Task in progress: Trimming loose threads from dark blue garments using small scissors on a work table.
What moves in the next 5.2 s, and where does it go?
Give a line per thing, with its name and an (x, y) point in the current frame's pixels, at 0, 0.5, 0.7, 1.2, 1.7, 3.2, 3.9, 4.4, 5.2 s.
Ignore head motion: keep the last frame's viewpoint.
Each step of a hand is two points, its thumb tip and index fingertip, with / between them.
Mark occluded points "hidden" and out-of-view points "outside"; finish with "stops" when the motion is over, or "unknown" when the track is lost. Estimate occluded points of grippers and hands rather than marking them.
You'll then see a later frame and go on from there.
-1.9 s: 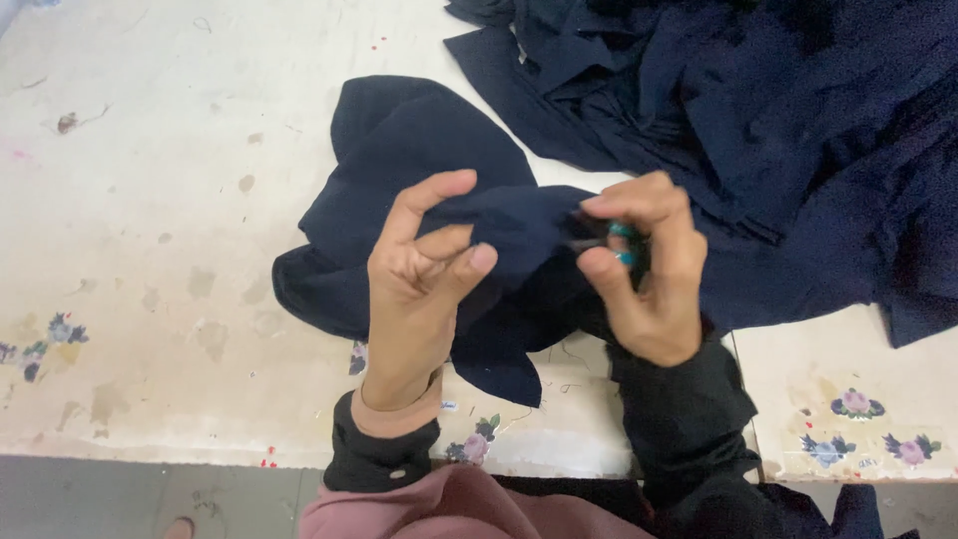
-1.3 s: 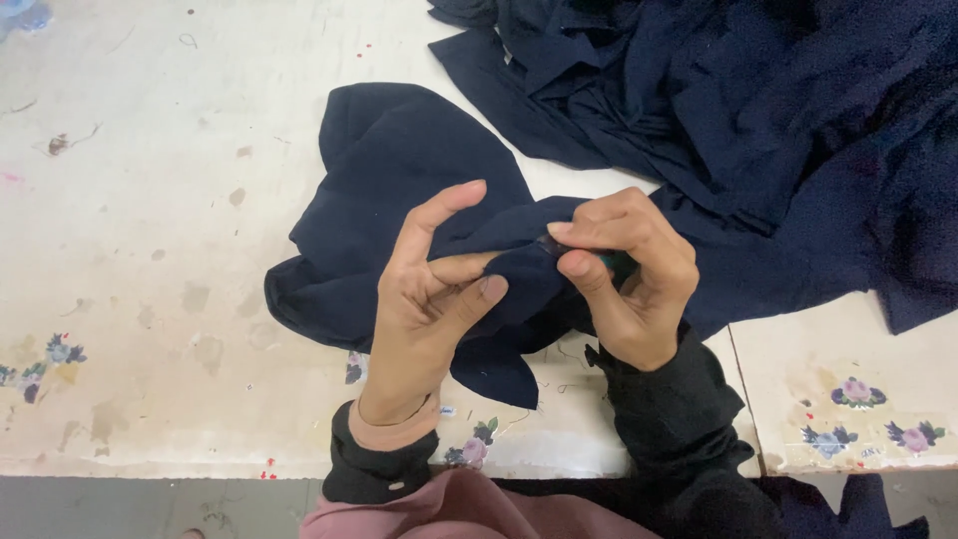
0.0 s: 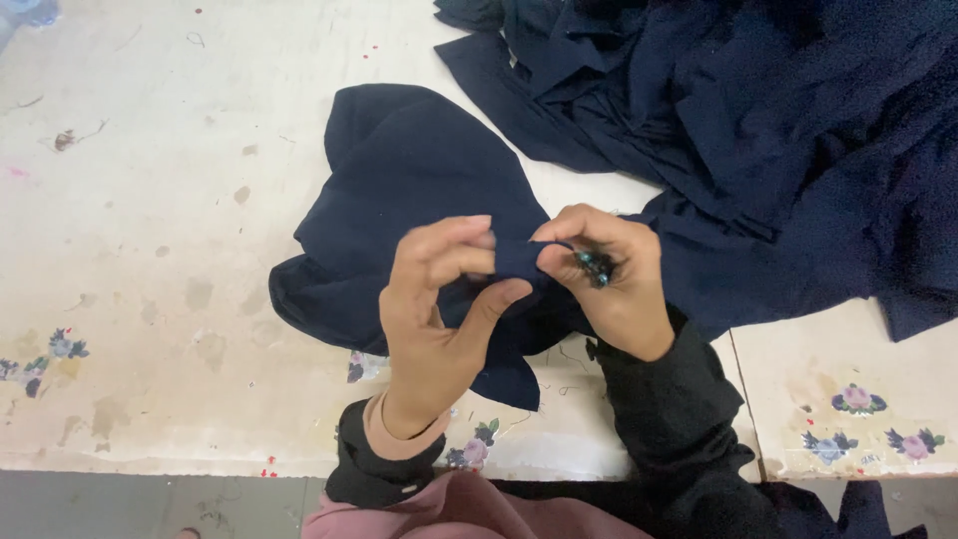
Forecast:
small black and teal thread scissors: (594, 265) (583, 266) (566, 277) (591, 238) (577, 219) (578, 295) (618, 259) (601, 285) (597, 273)
dark blue garment with white label: (442, 240) (441, 236) (441, 235) (436, 236) (431, 245) (422, 237) (430, 245) (417, 247) (419, 242)
left hand: (521, 275)/(485, 236) (516, 287)/(406, 192) (521, 288)/(410, 189) (518, 292)/(419, 193) (324, 247)/(242, 188) (503, 226)/(488, 237) (557, 282)/(568, 223) (535, 273)/(526, 194) (539, 286)/(535, 202)
right hand: (537, 249)/(536, 254) (586, 303)/(555, 223) (558, 289)/(538, 257) (589, 267)/(567, 220) (554, 252)/(515, 167) (525, 312)/(568, 296) (569, 230)/(568, 255) (582, 289)/(590, 257) (562, 269)/(572, 254)

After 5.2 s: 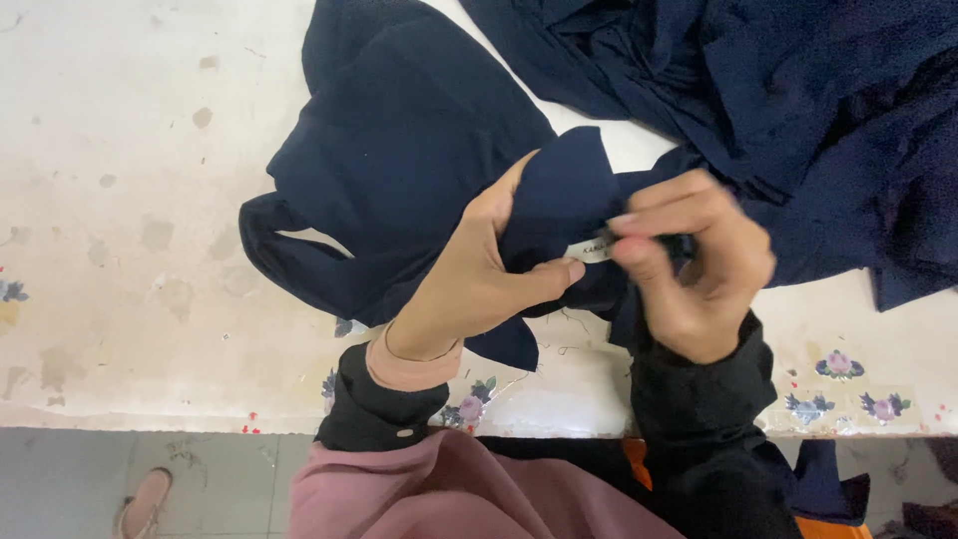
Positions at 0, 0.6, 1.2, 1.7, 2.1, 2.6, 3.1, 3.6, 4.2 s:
small black and teal thread scissors: (659, 244) (797, 167) (656, 255) (665, 234) (696, 212) (846, 232) (879, 171) (891, 202) (690, 255)
dark blue garment with white label: (442, 195) (467, 188) (465, 180) (470, 181) (481, 197) (510, 214) (530, 202) (476, 186) (470, 182)
left hand: (584, 255)/(584, 154) (484, 218)/(454, 123) (486, 228)/(464, 142) (503, 235)/(493, 139) (580, 199)/(559, 118) (509, 156)/(513, 167) (464, 124)/(446, 165) (603, 212)/(596, 222) (563, 174)/(586, 182)
right hand: (618, 237)/(627, 219) (754, 115)/(769, 108) (626, 257)/(628, 224) (613, 280)/(661, 123) (631, 183)/(664, 218) (820, 165)/(779, 154) (837, 142)/(808, 152) (821, 130)/(810, 123) (648, 208)/(627, 229)

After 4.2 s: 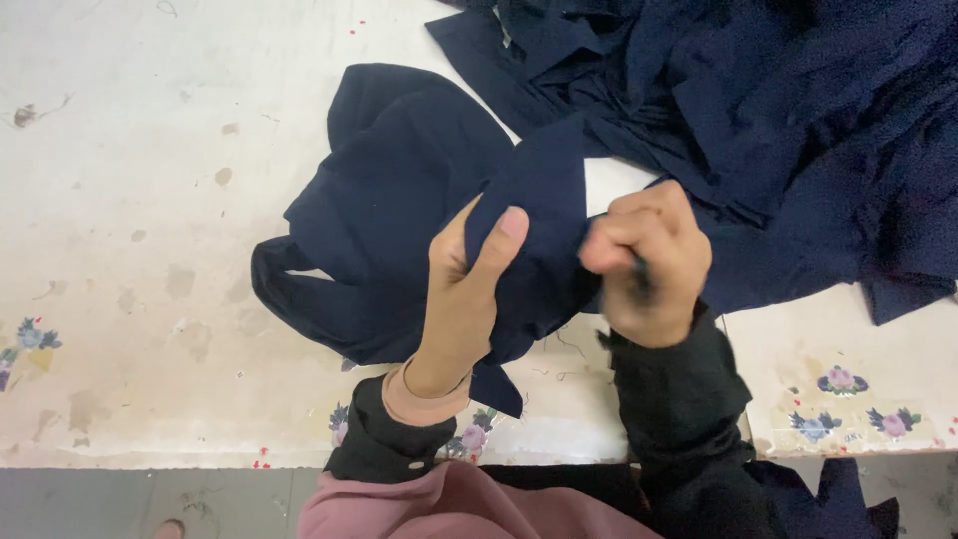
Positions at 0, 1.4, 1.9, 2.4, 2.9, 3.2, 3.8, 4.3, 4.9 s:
small black and teal thread scissors: (641, 277) (664, 255) (640, 273) (669, 273) (735, 275) (653, 225) (622, 244) (690, 262) (606, 301)
left hand: (518, 214)/(542, 219) (488, 217)/(476, 205) (495, 206)/(512, 175) (467, 203)/(482, 172) (471, 208)/(492, 177) (452, 201)/(475, 176) (460, 210)/(480, 184) (481, 216)/(492, 174) (512, 224)/(502, 253)
right hand: (598, 239)/(588, 257) (628, 209)/(610, 234) (611, 223)/(599, 226) (595, 236)/(604, 213) (692, 294)/(666, 320) (637, 250)/(635, 189) (603, 240)/(608, 224) (668, 222)/(654, 251) (572, 226)/(574, 224)

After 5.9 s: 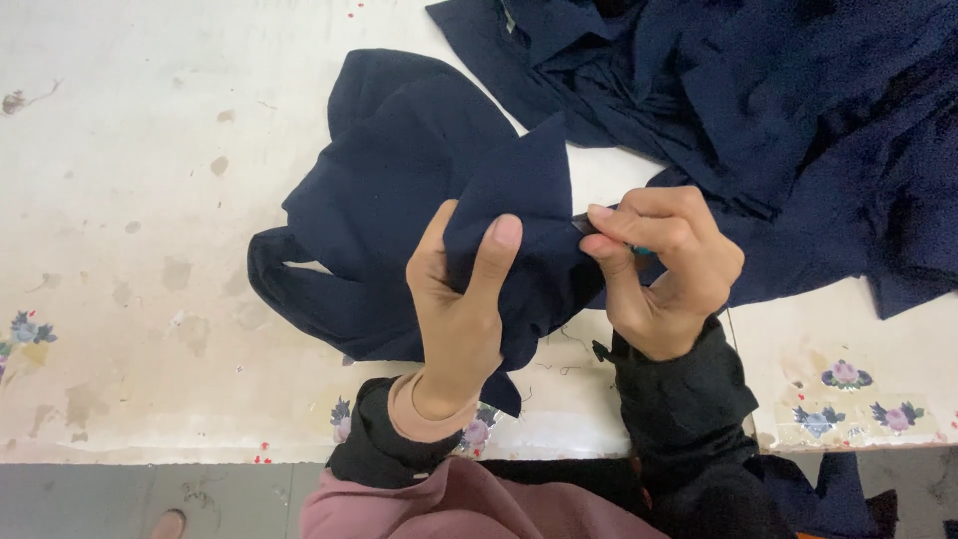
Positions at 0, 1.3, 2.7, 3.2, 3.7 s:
small black and teal thread scissors: (617, 237) (688, 232) (731, 204) hidden hidden
dark blue garment with white label: (442, 213) (477, 234) (473, 217) (486, 244) (496, 263)
left hand: (508, 218)/(496, 264) (522, 227)/(462, 215) unknown
right hand: (590, 227)/(599, 220) (627, 194)/(633, 192) (625, 233)/(653, 176) unknown

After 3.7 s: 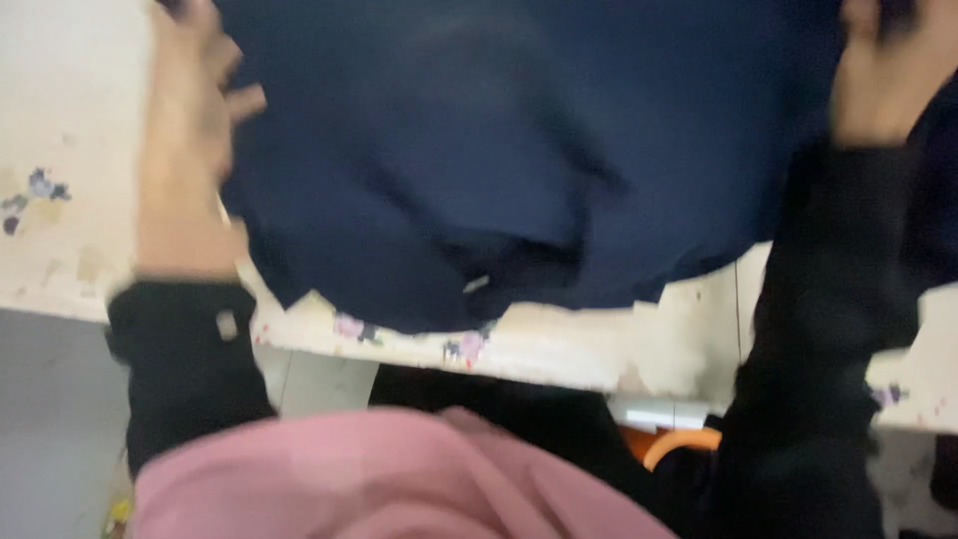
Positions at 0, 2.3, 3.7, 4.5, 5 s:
small black and teal thread scissors: hidden (751, 280) (664, 194) (868, 257) (919, 262)
dark blue garment with white label: (516, 165) (542, 250) (580, 236) (574, 241) (603, 226)
left hand: (180, 2)/outside (466, 261)/(466, 213) (557, 171)/(525, 210) (375, 6)/(370, 58) (379, 145)/(389, 173)
right hand: outside (745, 248)/(738, 228) (615, 192)/(617, 205) (780, 260)/(801, 248) (935, 231)/(926, 222)

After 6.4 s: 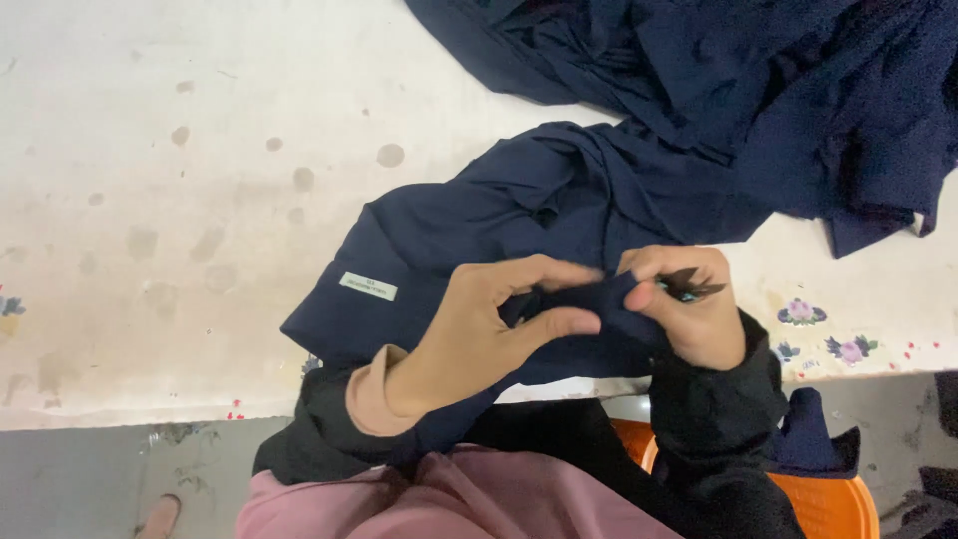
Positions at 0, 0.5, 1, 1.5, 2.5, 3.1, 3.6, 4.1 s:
small black and teal thread scissors: (686, 287) (790, 257) (668, 296) (666, 304) (645, 293) (693, 293) (833, 271) (907, 259)
dark blue garment with white label: (524, 262) (525, 249) (532, 240) (530, 239) (540, 235) (538, 237) (538, 290) (533, 164)
left hand: (592, 319)/(592, 276) (585, 294)/(580, 294) (606, 285)/(595, 282) (601, 293)/(595, 296) (588, 273)/(592, 268) (592, 278)/(594, 277) (457, 268)/(458, 242) (192, 190)/(186, 162)
right hand: (628, 297)/(636, 304) (719, 232)/(709, 247) (636, 291)/(657, 254) (633, 283)/(656, 269) (621, 287)/(643, 265) (658, 281)/(672, 259) unknown

